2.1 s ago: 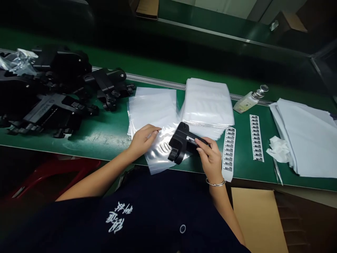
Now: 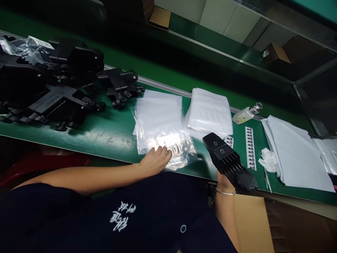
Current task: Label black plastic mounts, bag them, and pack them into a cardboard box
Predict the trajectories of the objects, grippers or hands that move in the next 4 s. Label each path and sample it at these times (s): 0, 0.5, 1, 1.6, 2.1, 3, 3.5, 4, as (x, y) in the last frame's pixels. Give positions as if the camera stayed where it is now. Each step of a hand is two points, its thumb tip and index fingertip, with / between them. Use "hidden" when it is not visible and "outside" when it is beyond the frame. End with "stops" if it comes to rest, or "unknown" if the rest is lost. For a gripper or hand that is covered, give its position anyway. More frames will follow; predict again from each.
black plastic mount: hidden hidden (220, 166) (183, 165) (184, 169) (197, 146) (194, 145) (192, 140)
clear plastic bag: (173, 149) (174, 148) (173, 147) (170, 148) (171, 146) (183, 145) (200, 151) (213, 164)
left hand: (163, 156)/(168, 151) (170, 162)/(174, 158) (162, 152)/(165, 154) (168, 150)/(168, 152) (169, 152)/(170, 154) (203, 165)/(211, 162) (229, 176)/(239, 178) (222, 180)/(238, 180)

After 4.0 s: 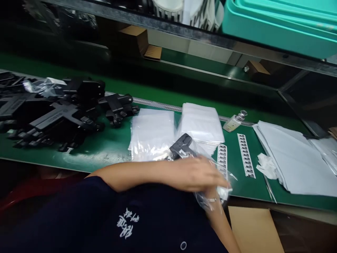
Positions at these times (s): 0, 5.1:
left hand: (209, 186)/(225, 186) (166, 148)/(175, 148)
right hand: (194, 163)/(191, 156) (185, 174)/(188, 157)

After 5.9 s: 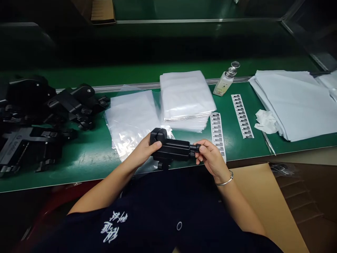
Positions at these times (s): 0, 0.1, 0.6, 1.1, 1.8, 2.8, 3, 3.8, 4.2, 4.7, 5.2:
black plastic mount: (171, 149) (172, 149) (170, 148) (167, 151) (172, 151) (172, 153) (173, 151) (163, 146) (165, 144) (166, 141) (167, 139)
left hand: (162, 141)/(164, 136) (162, 143)/(164, 135) (159, 134)/(166, 134) (157, 131)/(165, 140) (166, 167)/(162, 141) (160, 172)/(162, 161) (158, 162)/(161, 163) (153, 148)/(151, 133) (148, 132)/(154, 128) (148, 133)/(153, 129) (147, 134)/(150, 127)
right hand: (199, 145)/(195, 145) (199, 144)/(195, 145) (197, 138)/(194, 141) (192, 145)/(190, 147) (196, 138)/(196, 136) (188, 140)/(184, 143) (191, 139)/(186, 140) (195, 138)/(186, 137) (187, 141)/(187, 141) (187, 139)/(188, 139) (187, 134)/(187, 134)

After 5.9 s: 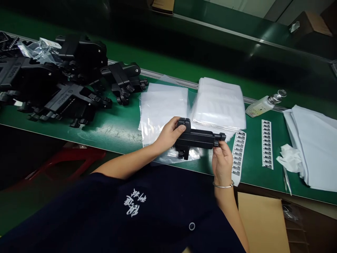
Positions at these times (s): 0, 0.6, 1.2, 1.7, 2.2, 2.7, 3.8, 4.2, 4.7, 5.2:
black plastic mount: (195, 138) (193, 134) (202, 140) (211, 145) (212, 148) (198, 143) (183, 134) (178, 131) stops
left hand: (188, 128)/(186, 124) (179, 110)/(184, 121) unknown
right hand: (218, 145)/(216, 142) (217, 150)/(217, 139) (193, 162)/(190, 153) (227, 145)/(210, 141) (223, 156)/(217, 143) (216, 149)/(212, 144) (241, 179)/(242, 182) (240, 179)/(239, 177) (243, 185)/(246, 182) (238, 177)/(236, 176)

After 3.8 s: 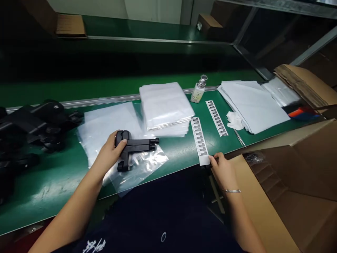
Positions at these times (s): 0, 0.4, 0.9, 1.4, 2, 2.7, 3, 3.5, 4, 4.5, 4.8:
black plastic mount: (139, 147) (134, 146) (134, 146) (134, 146) (136, 148) (141, 151) (141, 151) (142, 151) (147, 152) (148, 151) (144, 153)
white barcode label strip: (200, 141) (198, 138) (201, 142) (196, 137) (194, 134) stops
small barcode label: hidden hidden hidden (201, 151) (181, 145) (147, 151) (148, 152) (148, 151) (149, 151) (150, 152) (147, 153)
right hand: (210, 156)/(213, 158) (207, 157)/(208, 155) (210, 160)/(212, 156) (204, 156)/(203, 156) (185, 143)/(184, 148) (151, 146)/(153, 150) (150, 146)/(153, 150) (151, 146)/(153, 150) (160, 150)/(156, 139) (160, 150)/(156, 139) (157, 155)/(148, 146)

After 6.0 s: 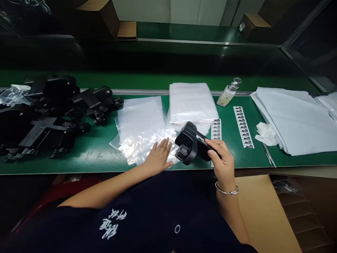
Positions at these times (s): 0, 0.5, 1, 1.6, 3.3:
black plastic mount: (194, 143) (211, 155) (213, 161) (205, 161) (159, 149)
clear plastic bag: (154, 148) (161, 150) (154, 144) (162, 150) (172, 148)
small barcode label: (201, 139) hidden hidden hidden (159, 150)
left hand: (173, 165)/(175, 150) (170, 170)/(169, 168) (160, 156)/(158, 160) (157, 160)/(162, 154) (205, 194)/(224, 182)
right hand: (209, 150)/(205, 140) (224, 162)/(221, 152) (225, 163)/(223, 155) (218, 167)/(220, 159) (173, 161)/(166, 151)

